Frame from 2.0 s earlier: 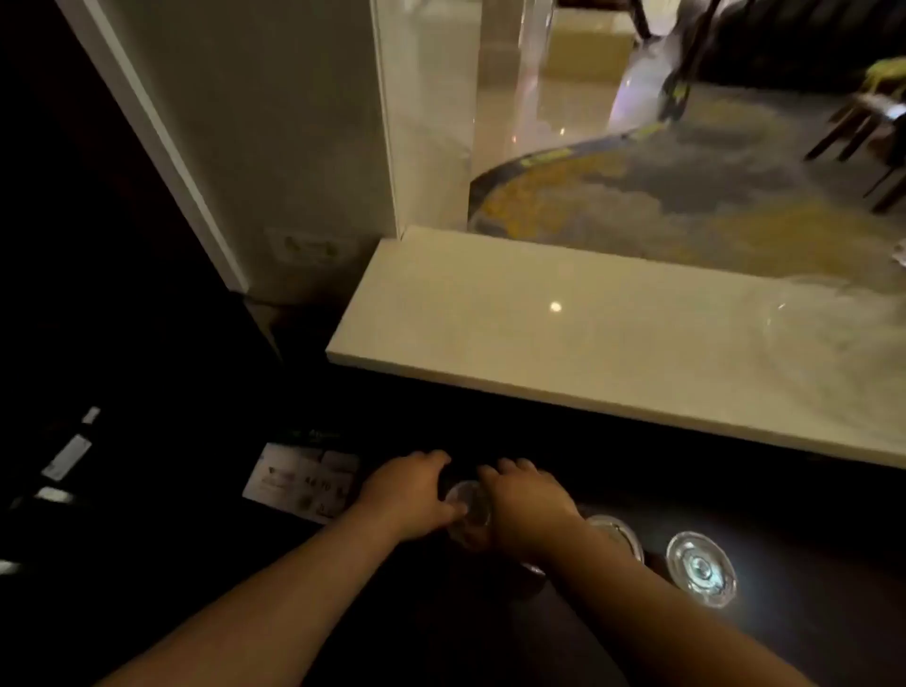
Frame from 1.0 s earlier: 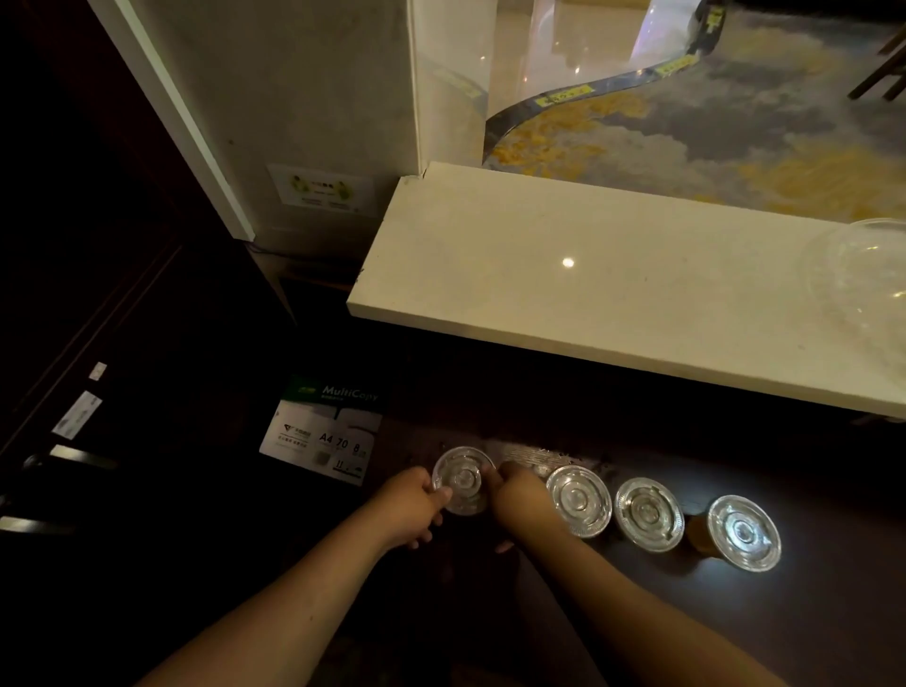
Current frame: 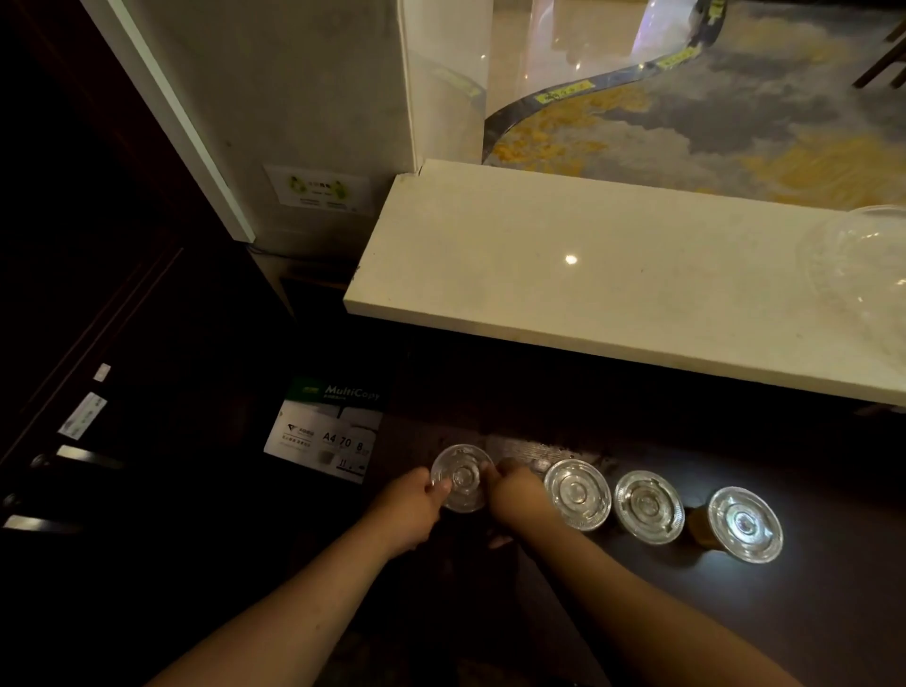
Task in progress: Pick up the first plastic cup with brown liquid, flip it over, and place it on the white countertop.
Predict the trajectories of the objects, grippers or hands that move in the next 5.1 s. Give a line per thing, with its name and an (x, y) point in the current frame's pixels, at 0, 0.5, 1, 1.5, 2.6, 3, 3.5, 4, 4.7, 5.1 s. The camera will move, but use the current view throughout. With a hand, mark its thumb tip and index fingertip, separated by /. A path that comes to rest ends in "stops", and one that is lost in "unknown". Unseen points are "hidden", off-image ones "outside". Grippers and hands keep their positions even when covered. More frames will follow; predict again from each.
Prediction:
lidded plastic cup of brown liquid: (462, 479) (462, 480) (484, 483) (578, 202) outside outside outside outside outside outside
left hand: (447, 480)/(440, 497) (445, 469)/(431, 481) (494, 491)/(485, 436) (635, 134)/(589, 75) unknown
right hand: (482, 459)/(487, 476) (481, 459)/(490, 479) (506, 472)/(481, 484) (630, 168)/(585, 187) unknown

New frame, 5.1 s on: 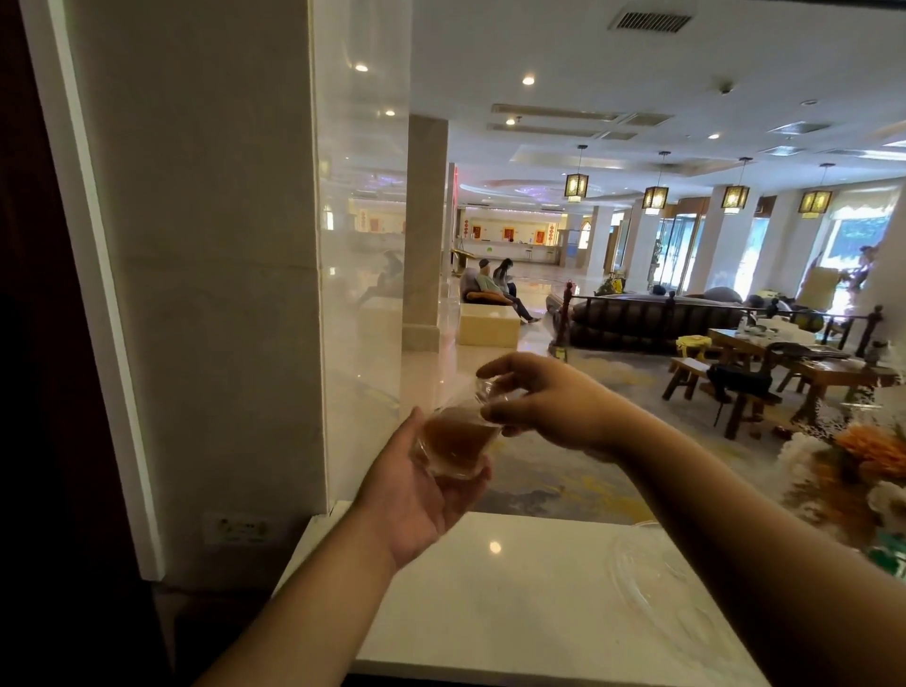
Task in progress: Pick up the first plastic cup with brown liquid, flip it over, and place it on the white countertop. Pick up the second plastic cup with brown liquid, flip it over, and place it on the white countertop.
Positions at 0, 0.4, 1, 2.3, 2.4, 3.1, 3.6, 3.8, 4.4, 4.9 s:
lidded plastic cup of brown liquid: (462, 432) (445, 496) (430, 551) (421, 559) stops
left hand: (430, 410)/(469, 437) (468, 489)/(440, 439) (443, 565)/(432, 506) outside outside outside outside outside outside outside
right hand: (486, 409)/(478, 377) (457, 538)/(436, 521) (426, 581)/(417, 575) outside outside outside outside outside outside outside

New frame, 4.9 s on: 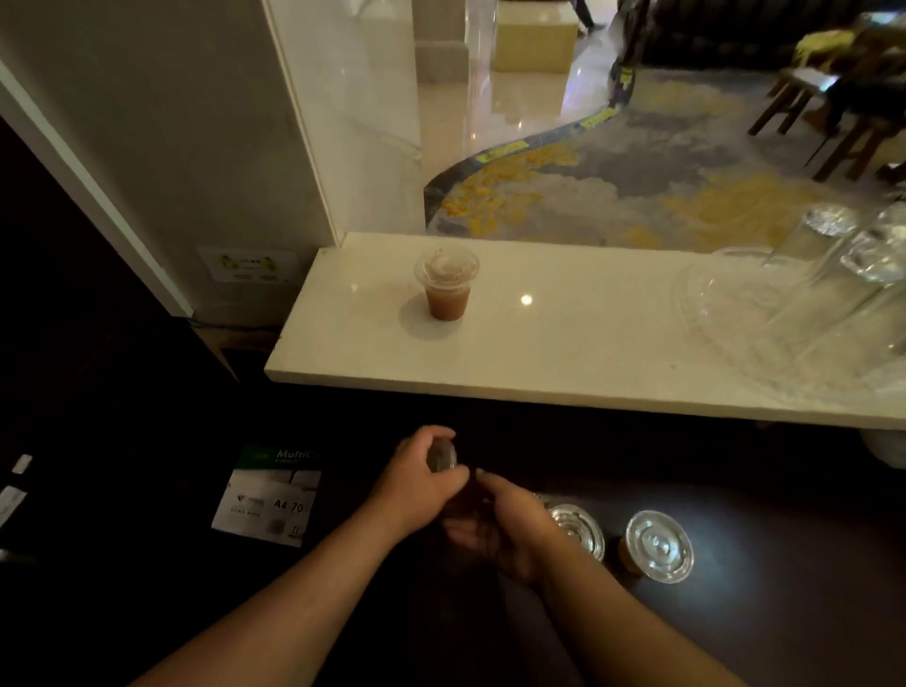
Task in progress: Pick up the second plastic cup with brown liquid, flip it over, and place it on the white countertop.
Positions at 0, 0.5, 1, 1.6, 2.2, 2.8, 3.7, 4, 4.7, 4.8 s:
lidded plastic cup of brown liquid: (449, 469) (532, 55) outside outside outside outside (614, 35) (583, 122) (542, 269) (534, 285)
left hand: (466, 475)/(458, 438) outside/(517, 18) outside outside outside outside outside (696, 19)/outside (563, 281)/(562, 217) (555, 298)/(553, 240)
right hand: (475, 474)/(448, 487) outside outside outside outside outside (703, 20)/outside (616, 154)/(579, 140) (545, 303)/(525, 287) (539, 324)/(521, 306)

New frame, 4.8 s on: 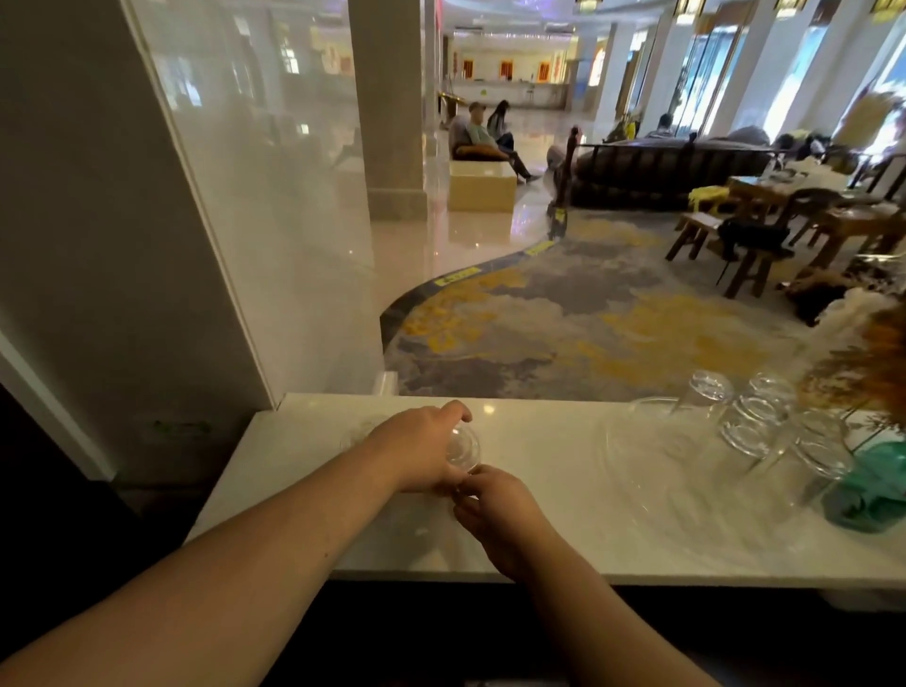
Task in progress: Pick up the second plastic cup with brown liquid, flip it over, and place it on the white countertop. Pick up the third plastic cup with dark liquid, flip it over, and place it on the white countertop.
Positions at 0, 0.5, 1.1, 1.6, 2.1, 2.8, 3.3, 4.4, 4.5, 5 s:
lidded plastic cup of brown liquid: (459, 453) (444, 473) stops
lidded plastic cup of dark liquid: hidden outside outside outside outside outside outside outside outside (449, 469)
left hand: (471, 479)/(469, 417) (524, 593)/(517, 552) outside outside outside outside outside outside/(465, 686) outside/(463, 654) (444, 447)/(432, 370)
right hand: (458, 505)/(438, 489) (537, 601)/(520, 576) outside outside outside outside outside outside (466, 686)/outside (495, 397)/(478, 389)

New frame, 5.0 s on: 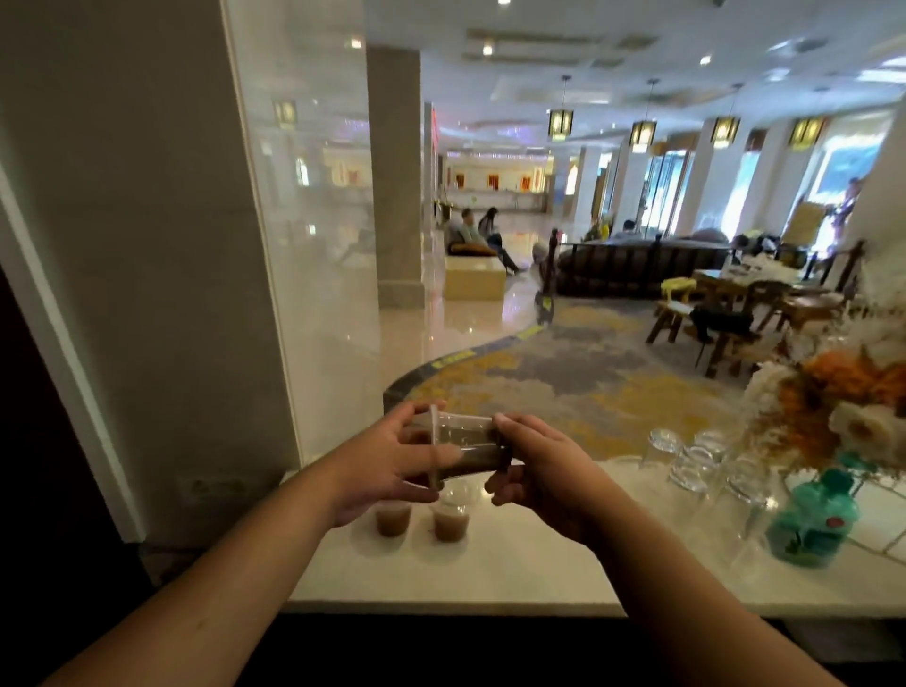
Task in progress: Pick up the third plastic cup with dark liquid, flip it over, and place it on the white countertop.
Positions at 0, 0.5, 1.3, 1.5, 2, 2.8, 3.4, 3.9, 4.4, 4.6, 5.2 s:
lidded plastic cup of dark liquid: (469, 445) (481, 407) (475, 390) (485, 383) (487, 384) (490, 355) (491, 363) (530, 495) (530, 512) (528, 513) (517, 518)
left hand: (460, 454)/(449, 412) (463, 400)/(454, 369) (440, 384)/(503, 419) (450, 387)/(519, 416) (452, 387)/(529, 415) (457, 321)/(474, 343) (526, 338)/(502, 286) (557, 504)/(549, 446) (546, 535)/(543, 480) (548, 546)/(543, 479) outside
right hand: (492, 426)/(480, 425) (504, 395)/(491, 390) (472, 339)/(478, 317) (459, 329)/(465, 311) (465, 333)/(466, 316) (530, 350)/(522, 312) (534, 391)/(512, 383) (539, 522)/(522, 511) (539, 562)/(523, 541) (557, 571)/(546, 556) outside

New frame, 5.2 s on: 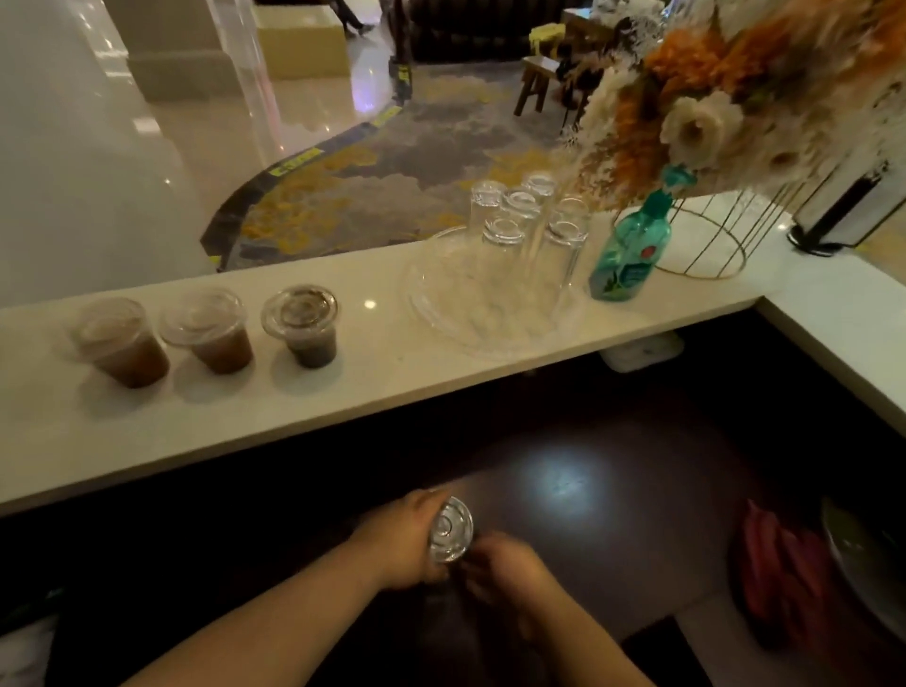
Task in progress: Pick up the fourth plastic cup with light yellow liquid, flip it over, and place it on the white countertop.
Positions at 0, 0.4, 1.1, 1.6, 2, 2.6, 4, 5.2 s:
lidded plastic cup of light yellow liquid: (449, 531) (311, 561) (285, 580) (277, 581) (276, 577) (307, 562) outside outside
left hand: (453, 573)/(446, 490) (306, 543)/(294, 536) (277, 586)/(260, 600) (275, 587)/(257, 605) (263, 583)/(258, 602) (325, 577)/(310, 518) outside outside
right hand: (463, 552)/(446, 547) (340, 565)/(322, 561) (294, 544)/(318, 555) (289, 551)/(308, 557) (297, 551)/(311, 560) (319, 543)/(291, 564) outside outside

